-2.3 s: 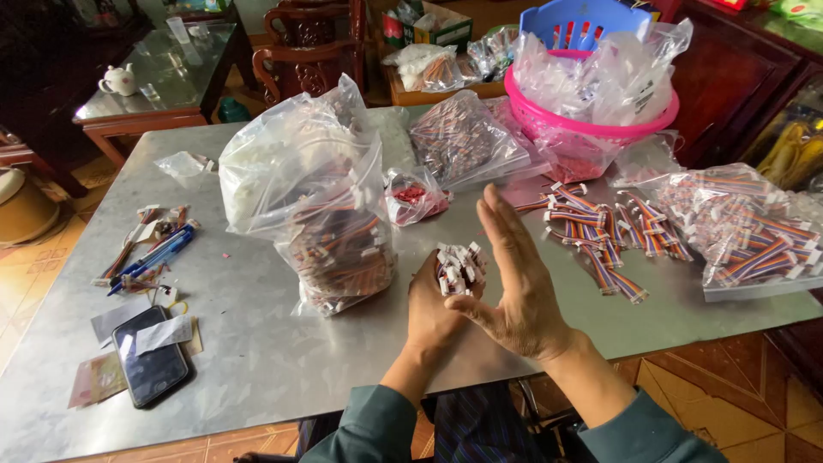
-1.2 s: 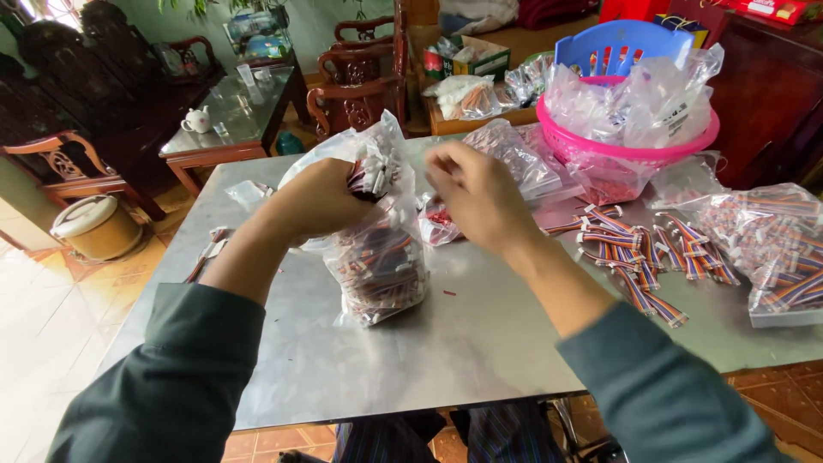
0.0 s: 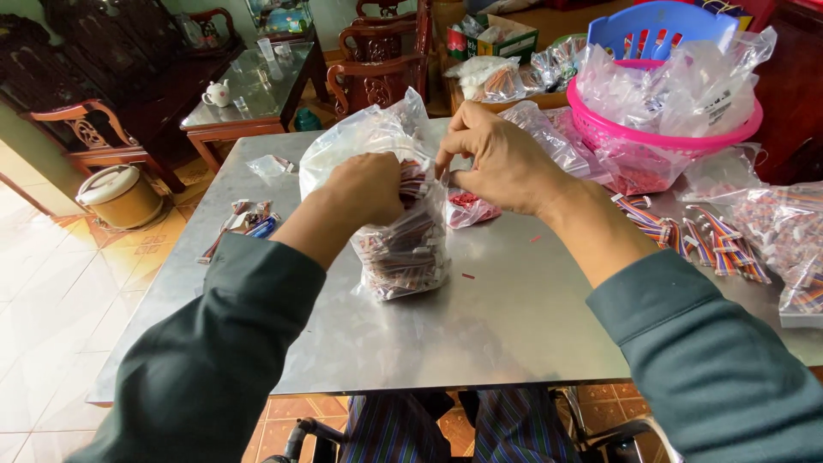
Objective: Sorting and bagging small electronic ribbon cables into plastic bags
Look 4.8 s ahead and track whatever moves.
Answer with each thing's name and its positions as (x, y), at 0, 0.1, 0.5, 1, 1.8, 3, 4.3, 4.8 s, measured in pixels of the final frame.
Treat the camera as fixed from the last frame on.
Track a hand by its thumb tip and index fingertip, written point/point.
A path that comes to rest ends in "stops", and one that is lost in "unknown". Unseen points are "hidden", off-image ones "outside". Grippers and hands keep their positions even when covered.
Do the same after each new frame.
clear zip bag of ribbon cables: (401, 234) (401, 233) (406, 234) (407, 236) (417, 242) (406, 234) (406, 233) (403, 225)
bundle of ribbon cables: (410, 180) (412, 179) (416, 191) (410, 195) (410, 211) (394, 205) hidden hidden
left hand: (396, 206)/(392, 190) (399, 206)/(395, 190) (395, 206)/(401, 197) (406, 212)/(405, 188) (418, 208)/(437, 206) (351, 170)/(359, 152) (433, 274)/(367, 220) (432, 279)/(364, 223)
right hand: (444, 179)/(441, 178) (449, 179)/(443, 176) (456, 172)/(453, 176) (453, 177)/(451, 182) (449, 205)/(460, 200) (409, 241)/(402, 219) (379, 199)/(376, 200) (545, 207)/(562, 176)

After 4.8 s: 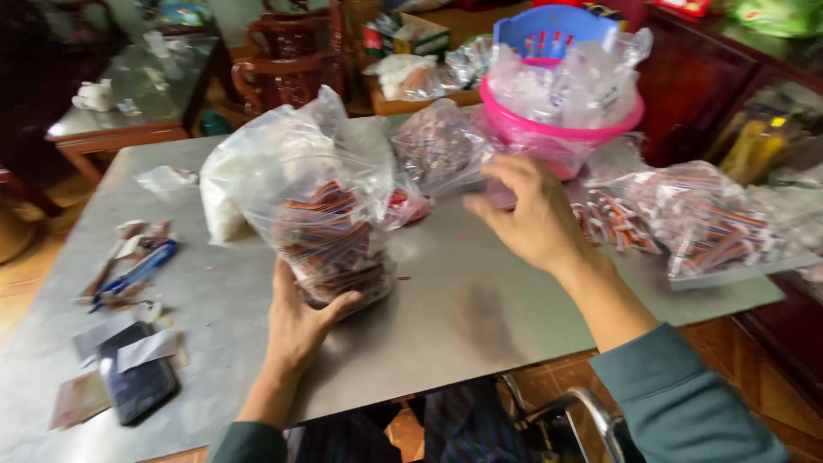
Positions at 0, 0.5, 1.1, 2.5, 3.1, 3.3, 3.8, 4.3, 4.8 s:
bundle of ribbon cables: (620, 224) (620, 224) (590, 215) (509, 236) (439, 260) (448, 267) (446, 267) (447, 260) (445, 255)
left hand: (365, 288)/(284, 236) (347, 298)/(276, 244) (285, 333)/(232, 272) (490, 301)/(468, 266) (431, 244)/(445, 249) (474, 252)/(461, 253) (469, 267)/(467, 268) (477, 271)/(473, 273) (477, 271)/(474, 274)
right hand: (471, 203)/(483, 171) (543, 243)/(556, 207) (573, 211)/(616, 203) (506, 225)/(501, 224) (463, 272)/(473, 245) (484, 253)/(486, 239) (501, 205)/(495, 202) (539, 198)/(538, 199) (547, 188)/(557, 183)

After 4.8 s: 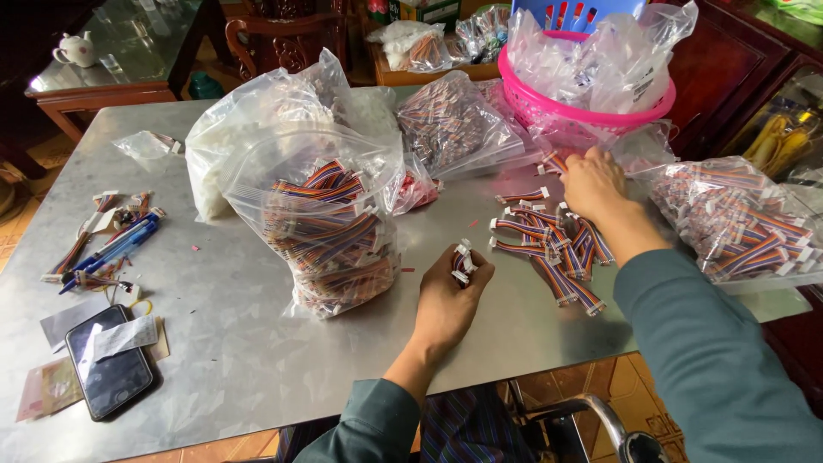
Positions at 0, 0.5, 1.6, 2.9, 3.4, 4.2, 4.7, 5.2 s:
bundle of ribbon cables: (463, 262) (456, 260) (455, 260) (456, 261) (451, 258) (445, 249) (456, 257) (461, 261)
left hand: (486, 268)/(483, 270) (482, 261)/(479, 266) (479, 254)/(472, 261) (486, 258)/(479, 268) (473, 248)/(476, 266) (462, 236)/(458, 247) (498, 259)/(479, 240) (509, 255)/(496, 282)
right hand: (562, 177)/(573, 172) (535, 196)/(543, 188) (590, 226)/(605, 206) (582, 201)/(596, 186) (590, 200)/(601, 200) (460, 285)/(452, 256) (474, 236)/(470, 206) (488, 239)/(475, 215)

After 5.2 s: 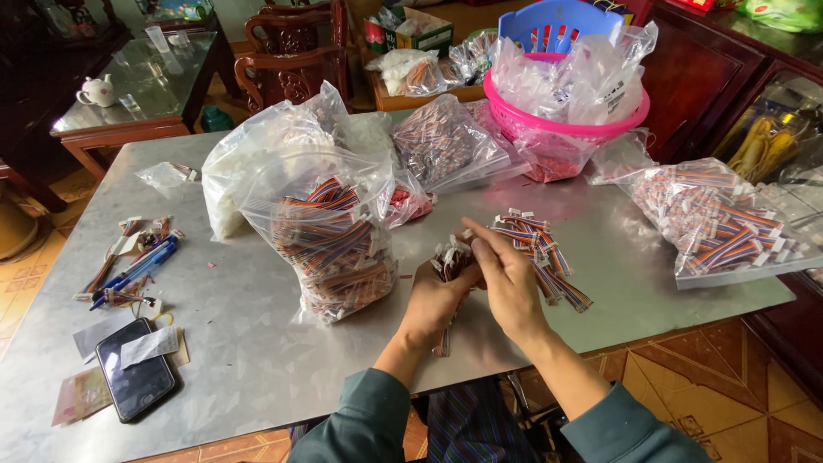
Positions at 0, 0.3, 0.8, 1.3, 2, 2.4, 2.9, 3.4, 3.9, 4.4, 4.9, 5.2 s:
bundle of ribbon cables: (451, 262) (435, 257) (439, 247) (432, 266) (438, 267) (438, 267) (440, 267) (439, 262) (436, 255) (449, 266) stops
left hand: (494, 255)/(484, 280) (439, 223)/(458, 246) (465, 235)/(462, 258) (456, 253)/(460, 270) (463, 258)/(464, 268) (463, 258)/(464, 268) (467, 258)/(467, 270) (470, 264)/(467, 254) (458, 267)/(465, 237) (474, 262)/(473, 277) (480, 238)/(467, 247) (473, 226)/(454, 251)
right hand: (473, 241)/(462, 221) (449, 315)/(470, 285) (488, 291)/(489, 287) (531, 287)/(560, 280) (571, 227)/(579, 236) (514, 242)/(552, 229) (530, 215)/(543, 212) (527, 223)/(540, 237) (489, 279)/(503, 291) (480, 251)/(487, 244) (472, 268)/(468, 256) (470, 261)/(454, 254)

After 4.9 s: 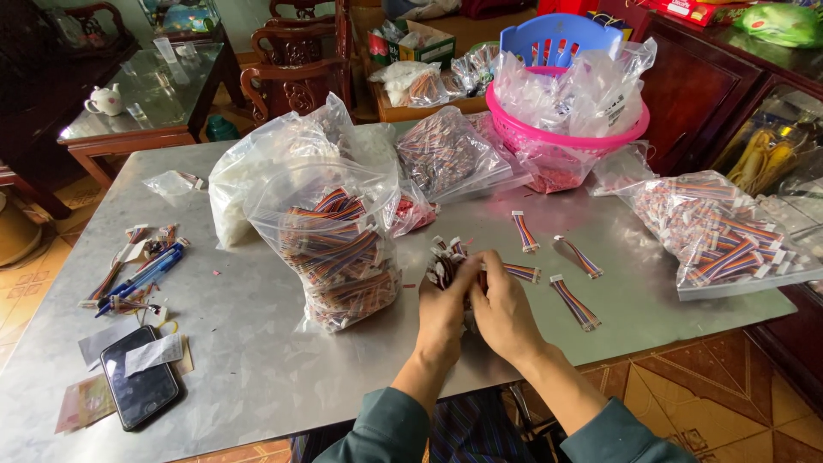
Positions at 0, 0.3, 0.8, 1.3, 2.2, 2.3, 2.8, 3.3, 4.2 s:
bundle of ribbon cables: (450, 268) (448, 270) (457, 272) (450, 289) (443, 289) (443, 287) (445, 289) (443, 271) (456, 260)
left hand: (481, 246)/(469, 255) (474, 235)/(455, 259) (485, 259)/(480, 269) (483, 286)/(477, 285) (475, 285)/(467, 278) (476, 283)/(469, 277) (477, 281)/(469, 274) (483, 263)/(469, 270) (503, 247)/(491, 263)
right hand: (473, 276)/(469, 264) (471, 269)/(456, 262) (487, 254)/(469, 240) (576, 260)/(578, 254) (524, 226)/(531, 231) (524, 221)/(532, 223) (511, 269)/(519, 257) (468, 278)/(464, 274) (511, 244)/(476, 244)

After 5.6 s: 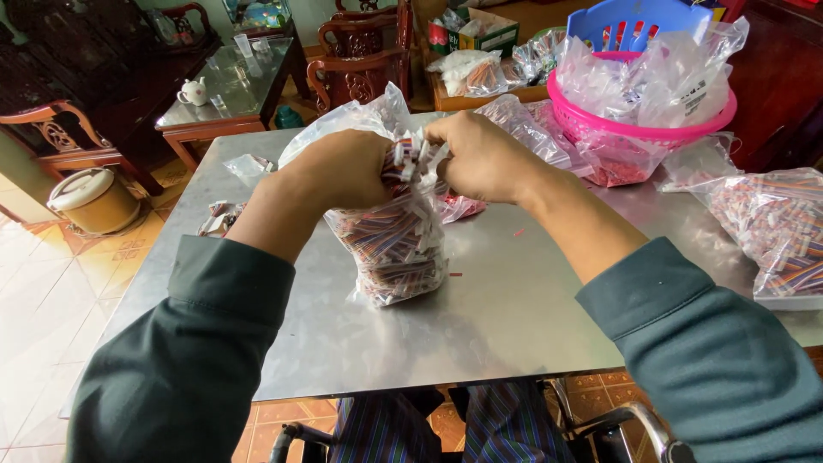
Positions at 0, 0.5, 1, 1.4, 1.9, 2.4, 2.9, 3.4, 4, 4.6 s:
clear zip bag of ribbon cables: (392, 231) (397, 236) (399, 233) (397, 227) (421, 232) (419, 236) (434, 199) (446, 227) stops
bundle of ribbon cables: (404, 165) (414, 180) (415, 180) (395, 182) hidden hidden hidden hidden hidden hidden
left hand: (388, 197)/(389, 183) (390, 202)/(382, 186) (406, 187)/(410, 183) (395, 172)/(386, 118) (375, 182)/(377, 170) (423, 150)/(418, 152) (363, 139)/(360, 161) (392, 164)/(403, 145) (388, 161)/(392, 154) (390, 167)/(401, 146)
right hand: (445, 169)/(422, 168) (461, 159)/(418, 159) (447, 164)/(416, 156) (464, 157)/(429, 134) (473, 138)/(461, 139) (442, 132)/(446, 140) (523, 134)/(517, 150) (465, 175)/(466, 183) (475, 223)/(470, 227) (445, 195)/(449, 177)

